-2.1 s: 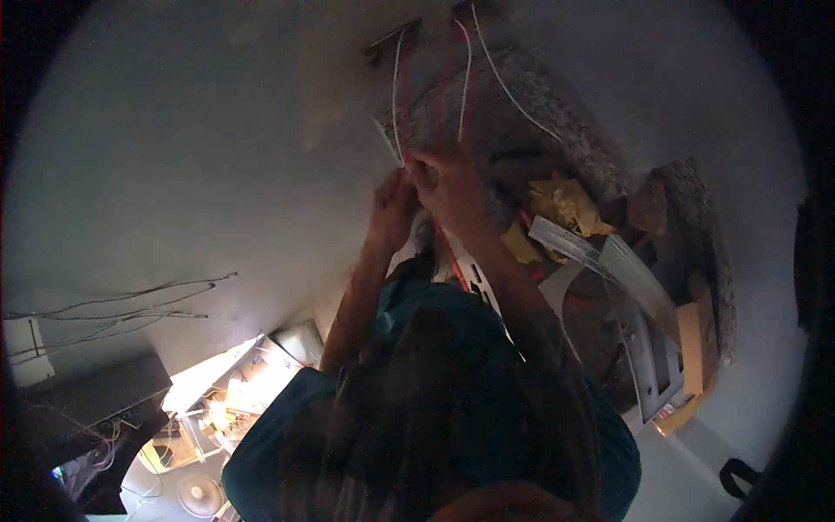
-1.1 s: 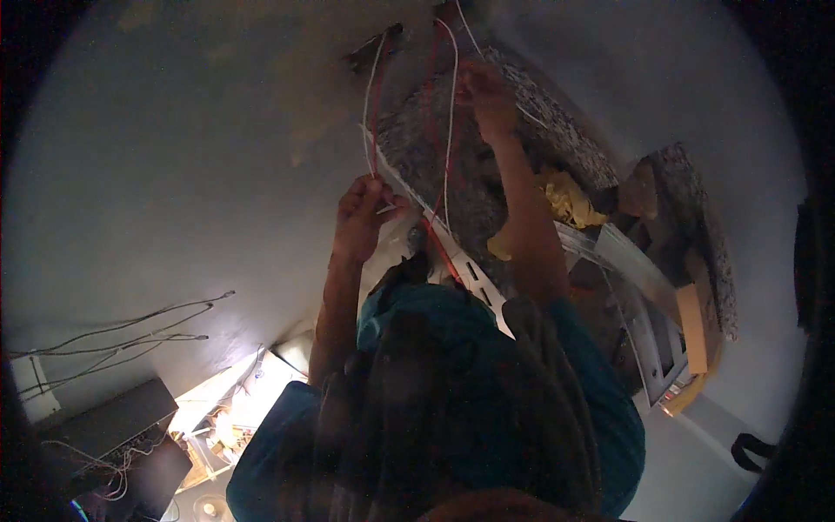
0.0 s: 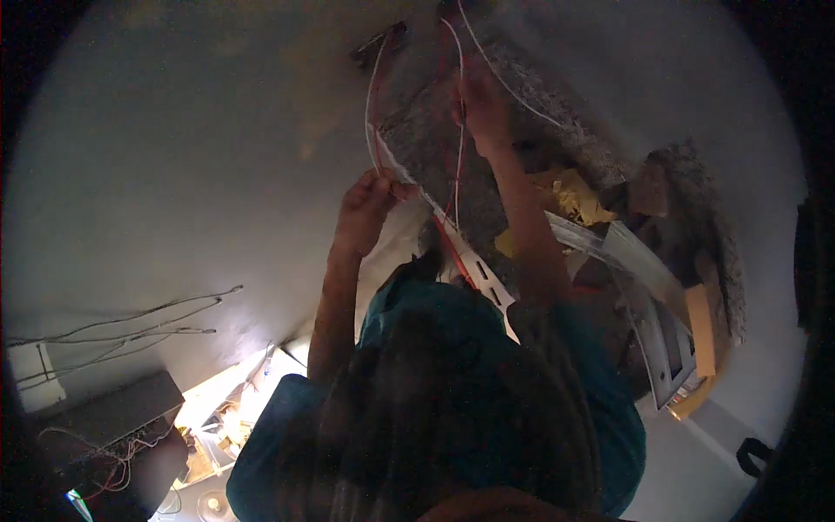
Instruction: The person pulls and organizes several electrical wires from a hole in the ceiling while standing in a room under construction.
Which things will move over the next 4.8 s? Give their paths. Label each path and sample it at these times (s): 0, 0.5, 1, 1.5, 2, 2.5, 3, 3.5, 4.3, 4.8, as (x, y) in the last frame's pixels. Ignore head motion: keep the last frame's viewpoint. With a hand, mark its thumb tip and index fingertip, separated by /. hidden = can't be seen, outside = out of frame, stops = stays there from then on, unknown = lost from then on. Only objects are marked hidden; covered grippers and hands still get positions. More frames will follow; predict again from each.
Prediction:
short red and white wire pair: (370, 130) (356, 137) (361, 142) (374, 137) (407, 141) (399, 136) (373, 136) (373, 143) (389, 144) (443, 165)
long red and white wire pair: (461, 144) (498, 158) (501, 152) (489, 150) (475, 157) (451, 155) (469, 147) (476, 142) (448, 137) (437, 130)
left hand: (389, 180)/(397, 172) (354, 166)/(373, 161) (369, 166)/(383, 168) (377, 184)/(389, 186) (432, 180)/(447, 183) (393, 130)/(408, 125) (371, 140)/(378, 140) (363, 174)/(373, 176) (409, 186)/(411, 176) (418, 167)/(423, 154)
right hand: (461, 84)/(465, 65) (487, 78)/(487, 66) (497, 82)/(495, 70) (482, 67)/(486, 58) (469, 91)/(463, 82) (445, 92)/(437, 95) (447, 46)/(448, 42) (465, 44)/(461, 41) (449, 74)/(444, 78) (494, 183)/(494, 165)

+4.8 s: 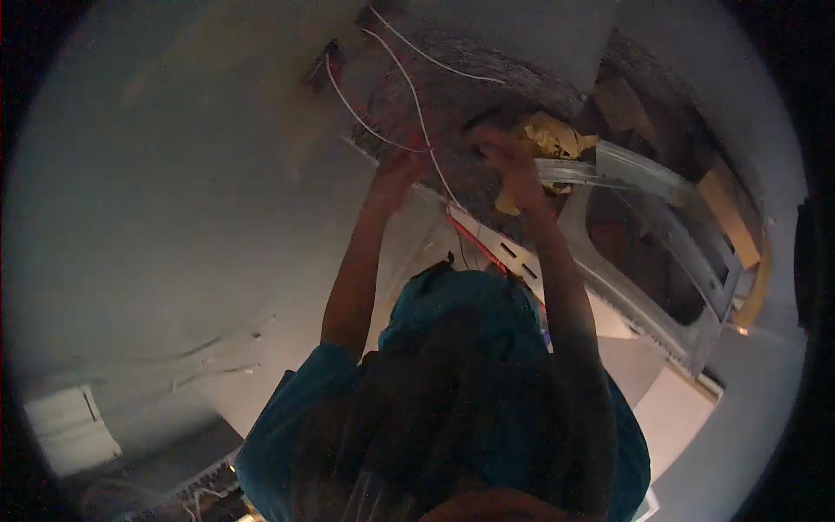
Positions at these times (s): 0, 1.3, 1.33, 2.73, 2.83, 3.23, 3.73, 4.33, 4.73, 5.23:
green wire: hidden hidden hidden (532, 401) (547, 417) (596, 422) (499, 427) (424, 465) (392, 468) (481, 447)
left hand: (419, 159)/(421, 148) (452, 290)/(449, 284) (454, 293)/(452, 287) (470, 326)/(476, 313) (466, 324)/(473, 312) (537, 378)/(536, 373) (554, 443)/(557, 449) outside outside (436, 373)/(452, 375)
right hand: (489, 150)/(485, 135) (464, 399)/(464, 398) (463, 404)/(464, 404) (524, 411)/(525, 409) (535, 432)/(536, 430) (543, 458)/(546, 454) (522, 453)/(521, 448) (537, 445)/(536, 433) (544, 457)/(542, 452) (537, 505)/(541, 500)

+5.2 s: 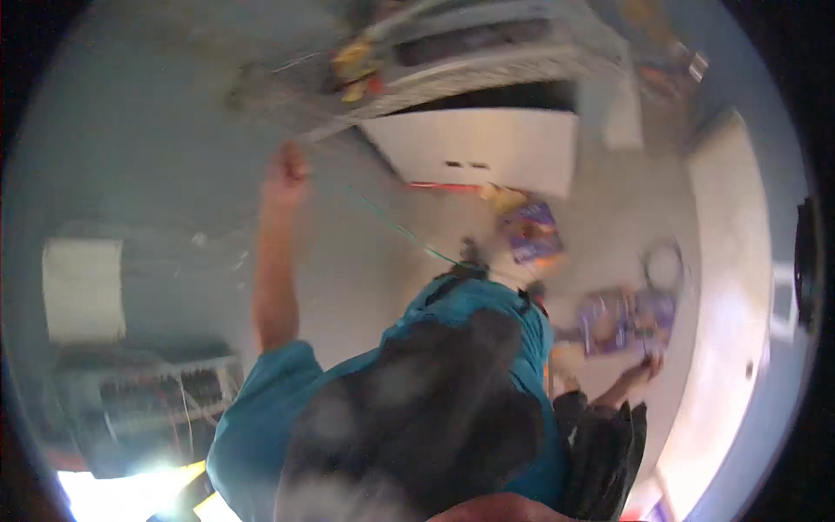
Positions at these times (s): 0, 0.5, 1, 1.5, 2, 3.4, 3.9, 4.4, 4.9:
green wire: (398, 227) (388, 177) (364, 153) (341, 131) (309, 98) (310, 78) (249, 73) (249, 76) (253, 82)
left hand: (275, 153)/(284, 149) (230, 74)/(238, 74) (243, 146)/(262, 147) (349, 163)/(364, 167) (345, 148)/(356, 150) (239, 102)/(232, 108) (245, 92)/(241, 91) (244, 92)/(241, 94) (245, 97)/(243, 100)
right hand: (656, 360)/(658, 352) (590, 365)/(590, 368) (558, 212)/(556, 204) (315, 67)/(316, 77) (245, 53)/(246, 51) (257, 67)/(252, 67) (261, 57)/(255, 60) (262, 62)/(254, 65) (263, 72)/(256, 74)

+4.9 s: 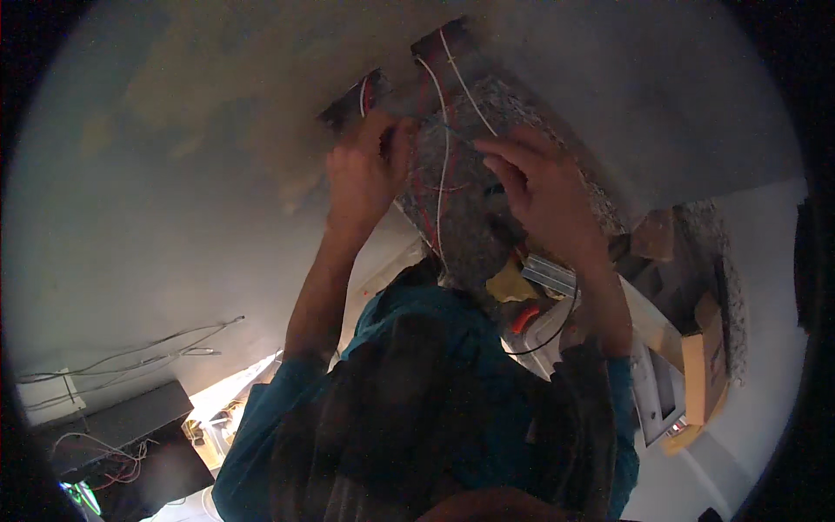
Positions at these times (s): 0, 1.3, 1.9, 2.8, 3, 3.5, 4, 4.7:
green wire: (457, 133) (461, 55) (469, 67) (525, 270) (531, 271) (524, 272) (543, 261) (532, 250)
left hand: (406, 129)/(396, 131) (373, 107)/(375, 79) (375, 107)/(376, 77) (380, 117)/(378, 90) (386, 114)/(384, 90) (385, 116)/(382, 86) (386, 113)/(386, 83) (382, 115)/(381, 89)
right hand: (497, 161)/(484, 142) (488, 73)/(481, 60) (481, 76)/(476, 66) (454, 69)/(439, 56) (451, 68)/(435, 54) (449, 59)/(435, 52) (441, 75)/(435, 61) (435, 71)/(430, 65)

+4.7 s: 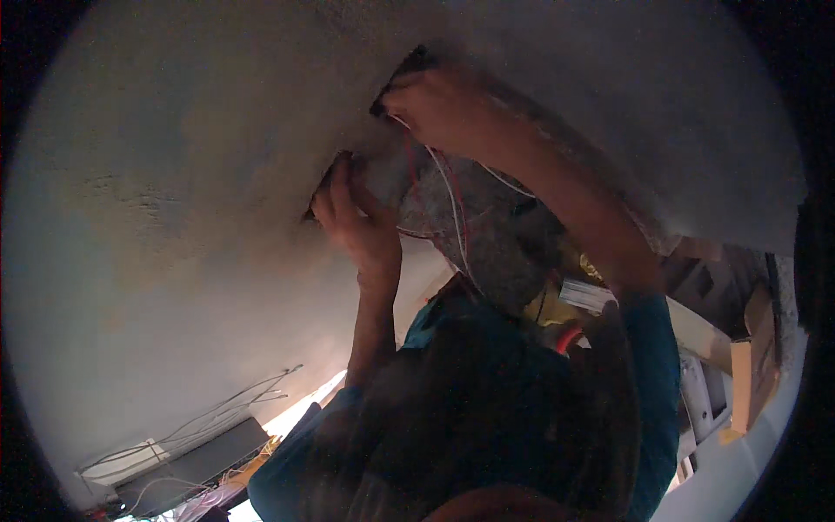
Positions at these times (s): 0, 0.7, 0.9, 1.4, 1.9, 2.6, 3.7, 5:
green wire: (543, 300) (528, 314) hidden hidden hidden (538, 292) hidden (535, 246)
right hand: (400, 114)/(393, 106) (417, 102)/(403, 94) (410, 109)/(395, 97) (422, 90)/(404, 85) (414, 106)/(400, 94) (399, 114)/(384, 98) (424, 104)/(404, 90) (417, 100)/(404, 92)

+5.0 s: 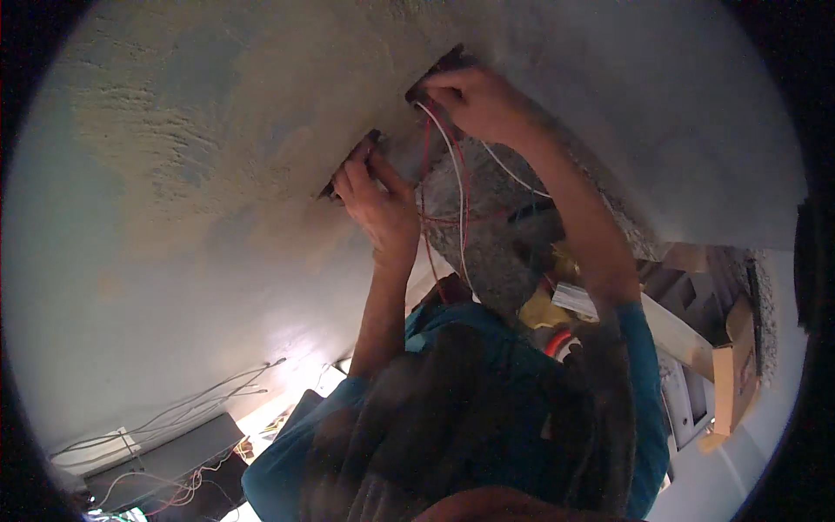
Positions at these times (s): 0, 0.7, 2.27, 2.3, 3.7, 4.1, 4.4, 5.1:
short red and white wire pair: (428, 219) (428, 219) (428, 219) (428, 219) (428, 219) (428, 219) (406, 207) (394, 203)
green wire: (538, 241) (530, 236) (546, 224) (546, 223) (518, 299) (530, 292) (530, 279) (524, 300)
left hand: (379, 155)/(370, 142) (373, 156)/(363, 140) (390, 158)/(370, 141) (396, 166)/(375, 146) (423, 174)/(378, 143) (392, 171)/(365, 143) (390, 164)/(368, 146) (390, 161)/(376, 144)

